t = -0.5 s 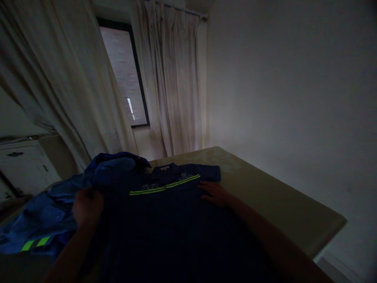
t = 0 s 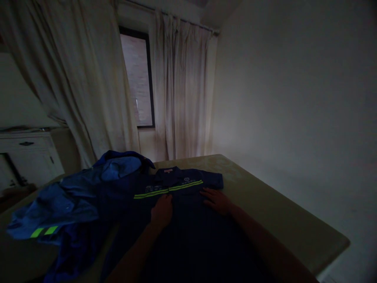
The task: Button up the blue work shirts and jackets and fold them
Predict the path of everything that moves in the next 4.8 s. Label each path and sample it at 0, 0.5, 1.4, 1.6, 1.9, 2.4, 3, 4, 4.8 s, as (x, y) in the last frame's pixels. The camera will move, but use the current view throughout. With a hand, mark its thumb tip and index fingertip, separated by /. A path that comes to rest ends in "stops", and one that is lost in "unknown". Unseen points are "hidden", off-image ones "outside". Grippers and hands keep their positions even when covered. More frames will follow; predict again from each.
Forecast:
right hand: (204, 202)/(200, 192) (191, 203)/(188, 199) (177, 204)/(177, 206) (177, 204)/(176, 206) (176, 205)/(175, 207) (176, 205)/(175, 207) (175, 206)/(174, 208) (177, 203)/(176, 205) (176, 207)/(178, 206)

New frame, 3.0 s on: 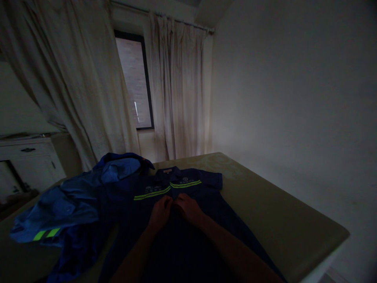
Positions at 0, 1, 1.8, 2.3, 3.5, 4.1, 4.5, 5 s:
navy short-sleeved work shirt: (176, 228) (176, 228) (175, 229) (177, 224) (180, 221) (178, 220) (180, 222) (180, 222)
left hand: (171, 199)/(173, 202) (173, 200)/(173, 201) (172, 201)/(174, 201) (175, 200)/(177, 194) (178, 202)/(181, 207) (191, 214)/(186, 225) (186, 203)/(185, 213) (185, 214)/(183, 225)
right hand: (175, 205)/(173, 207) (176, 202)/(175, 204) (176, 206)/(177, 205) (178, 198)/(179, 193) (182, 207)/(185, 207) (194, 244)/(193, 233) (190, 233)/(190, 221) (189, 231)/(187, 229)

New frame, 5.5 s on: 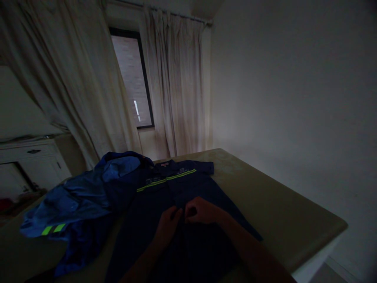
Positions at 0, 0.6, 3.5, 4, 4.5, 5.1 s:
left hand: (183, 207)/(177, 218) (192, 230)/(192, 228) unknown
right hand: (186, 223)/(186, 220) (187, 222)/(193, 219) (181, 221)/(185, 221) (183, 200)/(185, 201) stops

